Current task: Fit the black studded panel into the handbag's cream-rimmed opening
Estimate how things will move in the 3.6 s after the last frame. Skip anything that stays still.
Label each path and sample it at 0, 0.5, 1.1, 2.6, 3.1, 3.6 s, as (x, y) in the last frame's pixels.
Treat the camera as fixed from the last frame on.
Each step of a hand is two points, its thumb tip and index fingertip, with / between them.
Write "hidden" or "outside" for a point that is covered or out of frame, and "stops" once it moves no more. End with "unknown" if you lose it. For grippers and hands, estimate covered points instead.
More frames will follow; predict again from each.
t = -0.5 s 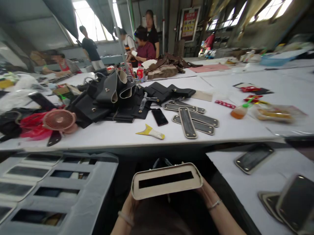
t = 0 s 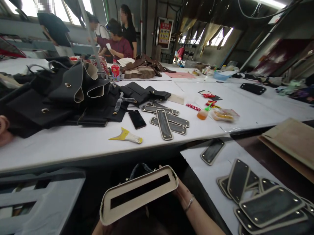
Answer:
black handbag with cream-rimmed opening: (140, 196) (148, 190) (149, 190) (141, 190) (133, 189) (146, 190)
right hand: (162, 165)/(159, 172) (178, 172)/(173, 175) (172, 181)/(175, 178) (173, 174)/(174, 184) unknown

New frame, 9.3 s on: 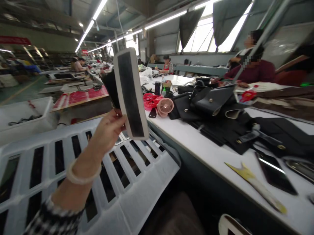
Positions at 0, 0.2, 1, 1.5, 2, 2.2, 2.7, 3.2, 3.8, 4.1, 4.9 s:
black handbag with cream-rimmed opening: (235, 227) (235, 227) outside outside outside outside outside outside outside outside outside
black panel with cream border and attached divider: (130, 95) (218, 156) outside outside outside outside outside outside outside outside outside
left hand: (128, 116)/(126, 114) (201, 180)/(201, 181) outside/(224, 219) (219, 217)/(217, 214) (217, 214)/(221, 218) (214, 212)/(223, 218) (218, 214)/(232, 223) (220, 213)/(233, 220) (218, 213)/(233, 223) (220, 214)/(236, 225) (213, 212)/(220, 212)

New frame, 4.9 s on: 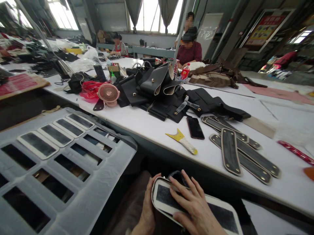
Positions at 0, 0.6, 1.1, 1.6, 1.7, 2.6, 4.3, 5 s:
black handbag with cream-rimmed opening: (179, 219) (185, 198) (191, 202) (186, 207) (185, 208) (190, 201) hidden (190, 208)
black panel with cream border and attached divider: (194, 208) (189, 201) (190, 204) (200, 207) (202, 207) (198, 201) (200, 203) (191, 204)
left hand: (150, 180)/(159, 176) (153, 178)/(158, 174) (167, 189)/(174, 183) (188, 205)/(204, 210) (197, 210)/(211, 210) outside/(231, 227) outside/(240, 230) (232, 231)/outside
right hand: (176, 213)/(166, 191) (173, 195)/(165, 185) (209, 189)/(206, 184) unknown

